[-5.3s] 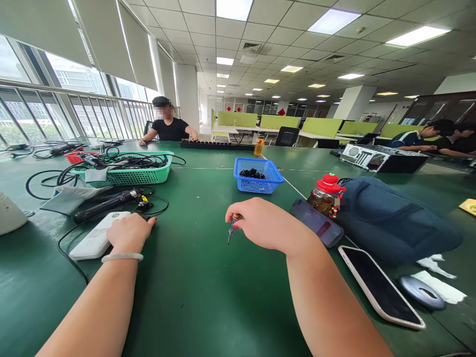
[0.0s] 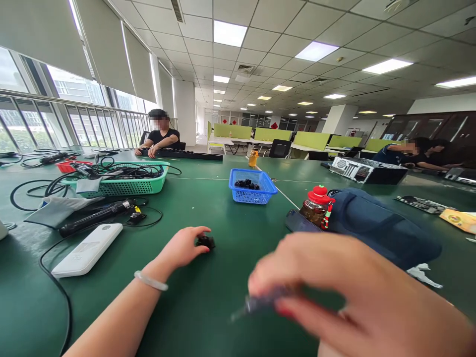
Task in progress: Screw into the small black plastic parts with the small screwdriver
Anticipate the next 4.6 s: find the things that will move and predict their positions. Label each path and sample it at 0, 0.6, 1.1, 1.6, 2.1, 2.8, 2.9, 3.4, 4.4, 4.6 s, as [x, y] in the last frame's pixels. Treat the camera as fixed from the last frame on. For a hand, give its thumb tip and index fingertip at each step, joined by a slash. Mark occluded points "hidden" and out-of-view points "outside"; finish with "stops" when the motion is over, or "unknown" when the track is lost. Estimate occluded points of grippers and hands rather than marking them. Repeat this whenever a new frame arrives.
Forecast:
small screwdriver: [264, 301] [222, 235] stops
flat black plastic housing: [205, 242] [217, 250] stops
left hand: [205, 248]/[208, 233] [221, 257]/[222, 247] stops
right hand: [267, 267]/[247, 267] [227, 227]/[222, 233] [226, 229]/[214, 233] [228, 230]/[216, 232] [229, 229]/[216, 232] [232, 227]/[221, 229] [232, 227]/[220, 229] [231, 228]/[220, 230] [230, 228]/[216, 226] [228, 227]/[214, 223]

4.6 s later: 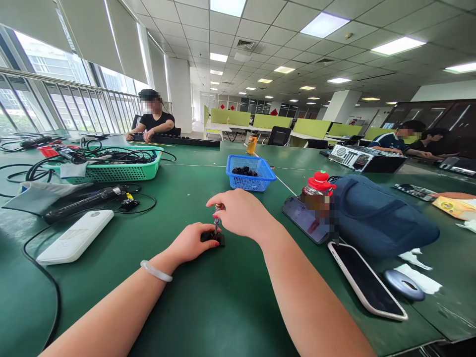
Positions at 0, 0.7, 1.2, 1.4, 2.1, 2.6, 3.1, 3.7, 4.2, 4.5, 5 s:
small screwdriver: [217, 222] [217, 217] [215, 219] [216, 222] [214, 216] [213, 214] [213, 213] [214, 214] [215, 213] [217, 214] [222, 214]
left hand: [217, 243]/[219, 235] [217, 243]/[220, 233] [214, 242]/[219, 233] [213, 241]/[218, 233] [209, 240]/[216, 231] stops
right hand: [222, 213]/[207, 209] [225, 208]/[209, 200] [226, 214]/[203, 201] [221, 215]/[201, 203] [216, 205]/[208, 210] [215, 200]/[210, 208] [212, 201]/[208, 209] [218, 202]/[208, 204] [221, 201]/[211, 200] [224, 202]/[215, 201] [230, 201]/[222, 201]

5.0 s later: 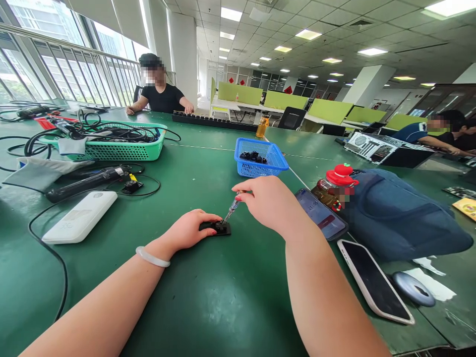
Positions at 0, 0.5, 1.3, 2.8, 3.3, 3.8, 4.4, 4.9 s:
right hand: [242, 194]/[233, 193] [239, 198]/[230, 197] [237, 198]/[226, 195] [238, 199]/[225, 194] [238, 201]/[223, 199] [230, 198]/[228, 201] [232, 198]/[234, 203] [231, 198]/[238, 204]

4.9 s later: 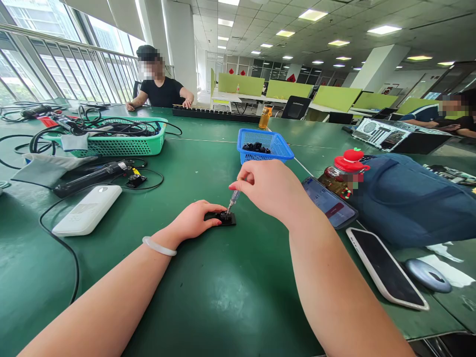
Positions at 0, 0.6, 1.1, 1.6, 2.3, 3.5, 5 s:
small screwdriver: [234, 197] [232, 198] [232, 200] [228, 206] [233, 207] [233, 203] [234, 226]
right hand: [234, 184]/[242, 189] [242, 185]/[233, 185] [228, 189]/[240, 193] [221, 192]/[231, 194] [239, 200]/[245, 204] [232, 206]/[230, 214] [236, 235]/[233, 236]

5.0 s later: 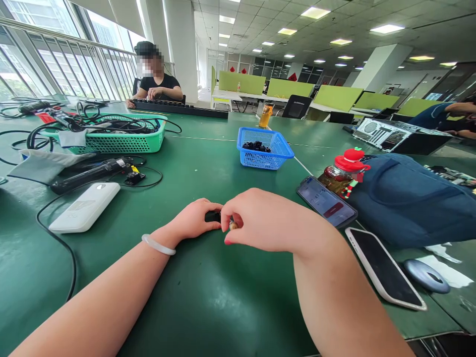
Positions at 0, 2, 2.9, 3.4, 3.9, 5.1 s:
small screwdriver: [232, 224] [221, 223] [233, 203] hidden hidden hidden
right hand: [234, 234]/[231, 235] [205, 271]/[205, 275] [246, 191]/[240, 198] [207, 235]/[212, 241] [218, 226]/[218, 235] [248, 193]/[245, 202]

